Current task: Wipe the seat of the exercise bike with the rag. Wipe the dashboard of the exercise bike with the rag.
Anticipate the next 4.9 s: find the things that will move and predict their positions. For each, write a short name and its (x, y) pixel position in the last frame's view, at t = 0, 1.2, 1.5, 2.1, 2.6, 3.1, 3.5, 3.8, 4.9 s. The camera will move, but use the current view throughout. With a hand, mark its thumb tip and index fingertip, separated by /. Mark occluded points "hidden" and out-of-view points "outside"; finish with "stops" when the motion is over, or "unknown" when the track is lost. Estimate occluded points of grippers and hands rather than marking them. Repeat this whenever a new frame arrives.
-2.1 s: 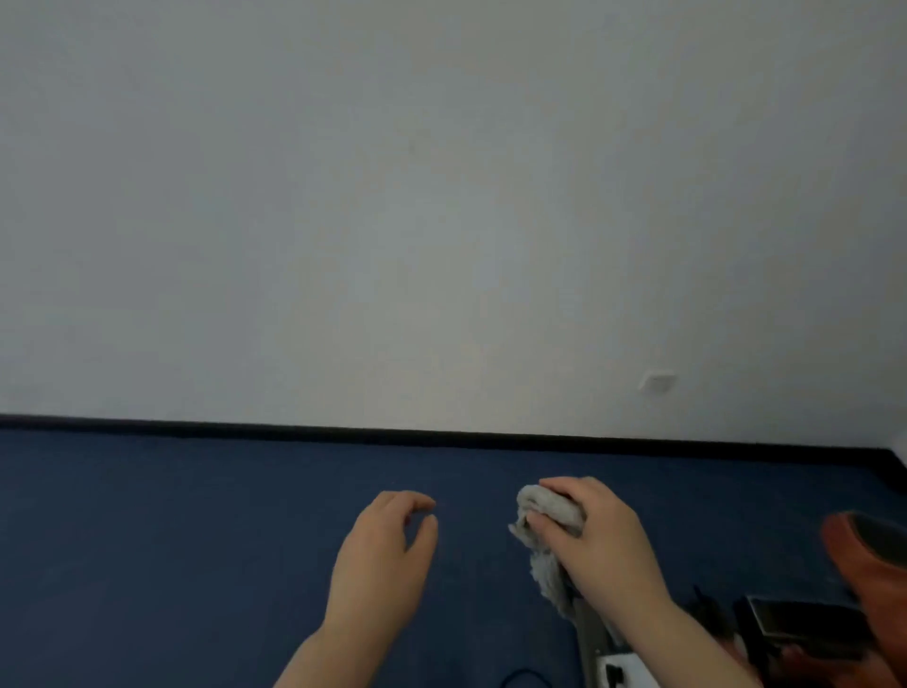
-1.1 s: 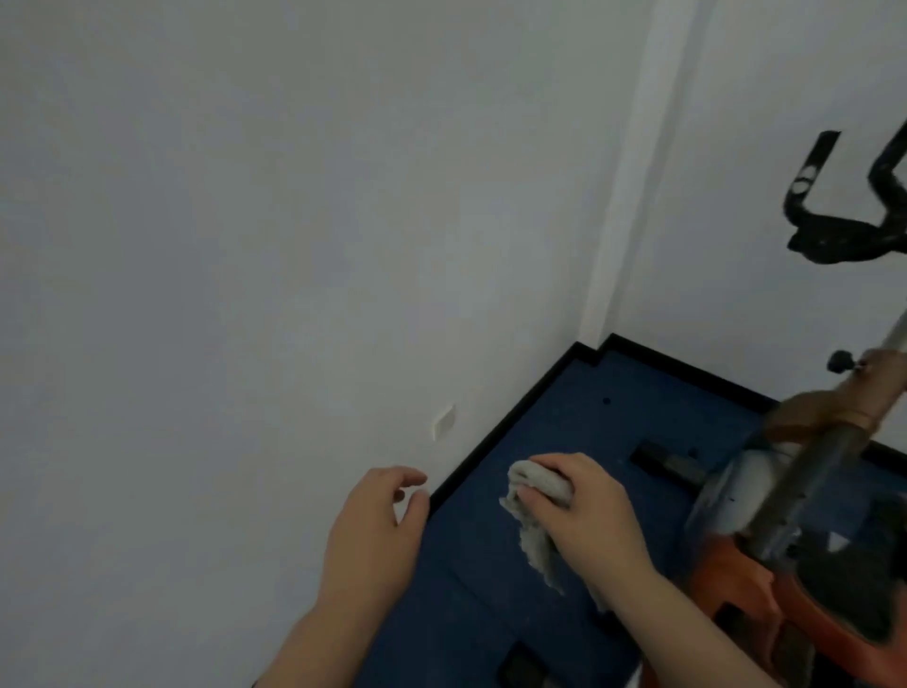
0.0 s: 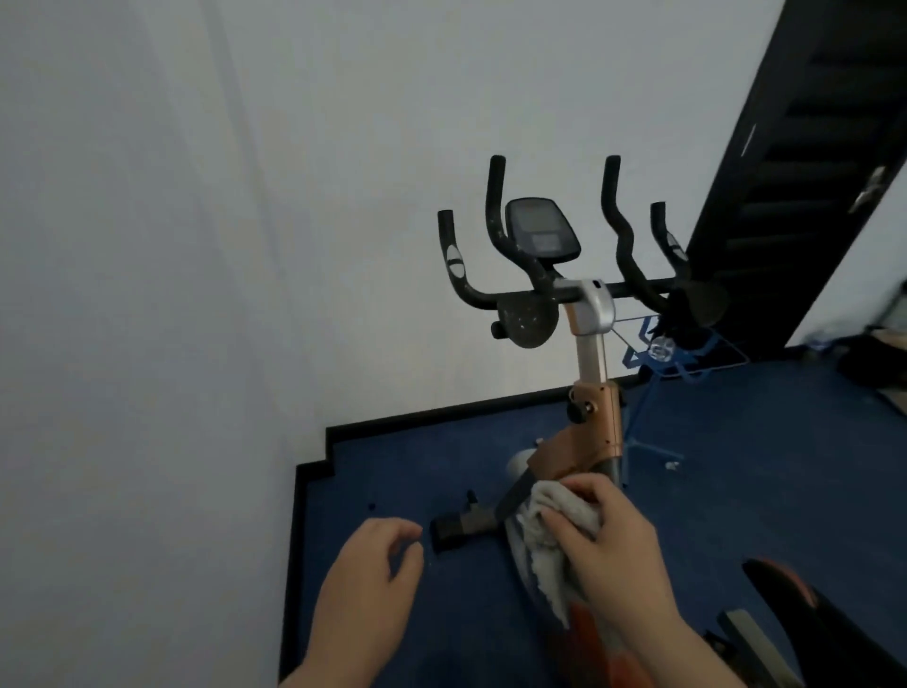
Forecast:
gray rag: (546, 532) (555, 328) (521, 301) (543, 351) (555, 312) (563, 308) (572, 296) (559, 284) (554, 262)
left hand: (422, 547)/(431, 536) (504, 303)/(512, 287) (499, 303)/(510, 290) (490, 299)/(505, 292) (514, 299)/(522, 288) (540, 295)/(540, 293) (543, 285)/(536, 277) stops
right hand: (541, 516)/(550, 499) (550, 313)/(538, 306) (510, 294)/(509, 295) (526, 336)/(520, 330) (556, 296)/(550, 290) (565, 290)/(566, 281) (572, 285)/(571, 276) (547, 288)/(548, 277) (543, 252)/(539, 247)

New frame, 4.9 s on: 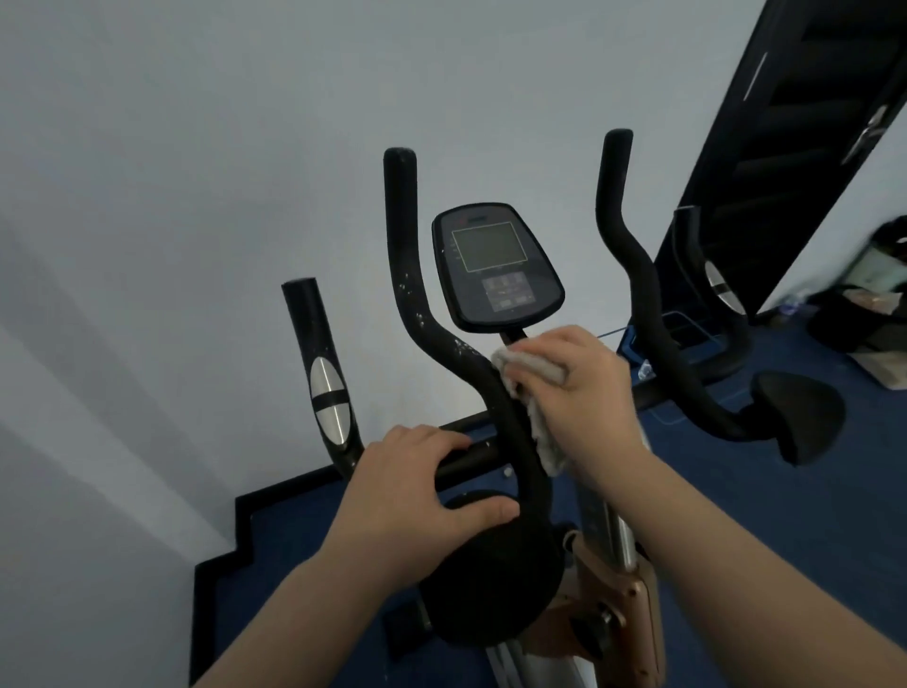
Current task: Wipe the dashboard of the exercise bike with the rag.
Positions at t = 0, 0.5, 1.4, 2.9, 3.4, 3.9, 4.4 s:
gray rag: (531, 393) (485, 364) (429, 327) (420, 218) (453, 320) (507, 391) (494, 431)
left hand: (524, 510)/(489, 439) (340, 311)/(323, 265) (326, 293)/(340, 272) (330, 285)/(341, 270) stops
right hand: (508, 368)/(498, 359) (459, 351)/(451, 343) (399, 321)/(394, 308) (415, 153)/(413, 144) (420, 292)/(427, 291) (491, 371)/(484, 353) (476, 418)/(458, 408)

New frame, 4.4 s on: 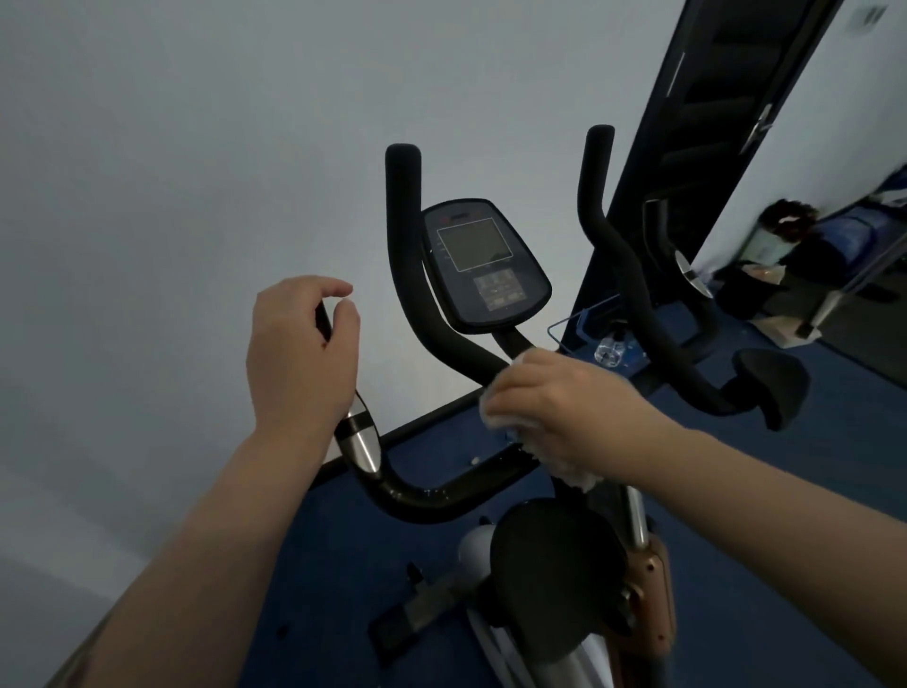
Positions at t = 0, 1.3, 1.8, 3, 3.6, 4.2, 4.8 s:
gray rag: (530, 437) (404, 288) (509, 393) (508, 465) (457, 469) (429, 452) (334, 342)
left hand: (340, 300)/(349, 288) (335, 310)/(345, 285) (478, 462)/(479, 417) (396, 490)/(388, 445) (316, 381)/(291, 323) (290, 347)/(287, 294) (278, 357)/(285, 313)
right hand: (510, 426)/(488, 417) (403, 301)/(385, 302) (520, 417)/(495, 414) (495, 481)/(475, 453) (424, 436)/(422, 420) (404, 403)/(403, 391) (290, 270)/(291, 257)

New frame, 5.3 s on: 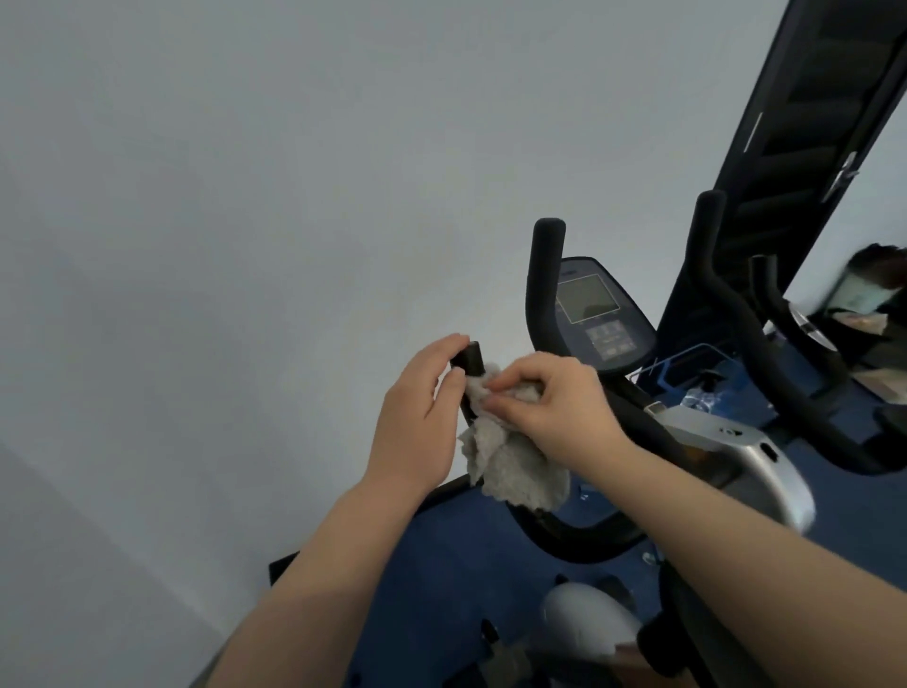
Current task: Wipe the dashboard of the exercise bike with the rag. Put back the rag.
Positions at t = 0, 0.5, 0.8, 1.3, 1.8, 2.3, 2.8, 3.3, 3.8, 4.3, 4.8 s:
gray rag: (507, 448) (502, 399) (600, 547) (632, 488) (589, 514) outside hidden hidden hidden hidden hidden
left hand: (452, 371)/(470, 337) (461, 414)/(461, 368) (513, 448)/(508, 400) (553, 481)/(549, 433) (496, 491)/(524, 456) outside unknown
right hand: (482, 399)/(488, 392) (475, 342)/(473, 335) (540, 502)/(536, 496) (632, 499)/(611, 496) (561, 531)/(555, 519) outside unknown

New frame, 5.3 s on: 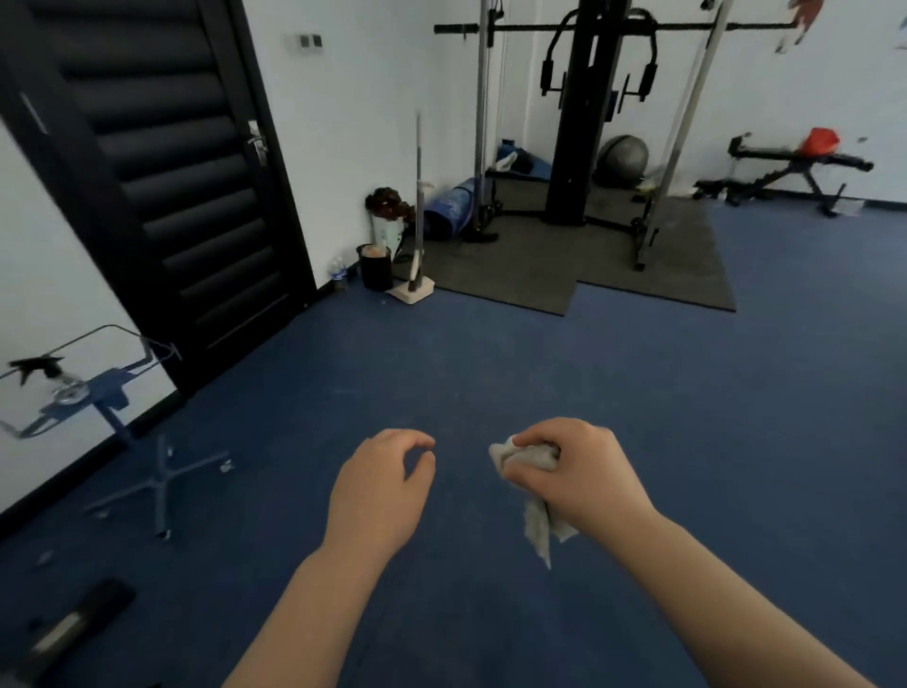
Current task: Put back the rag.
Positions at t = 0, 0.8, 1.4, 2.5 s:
gray rag: (530, 482) (292, 285) (143, 277) (75, 352)
left hand: (428, 449)/(437, 437) (230, 309)/(230, 304) (71, 304)/(72, 301) (30, 381)/(32, 381)
right hand: (514, 465)/(510, 452) (281, 284)/(277, 279) (133, 277)/(126, 274) (70, 352)/(68, 353)

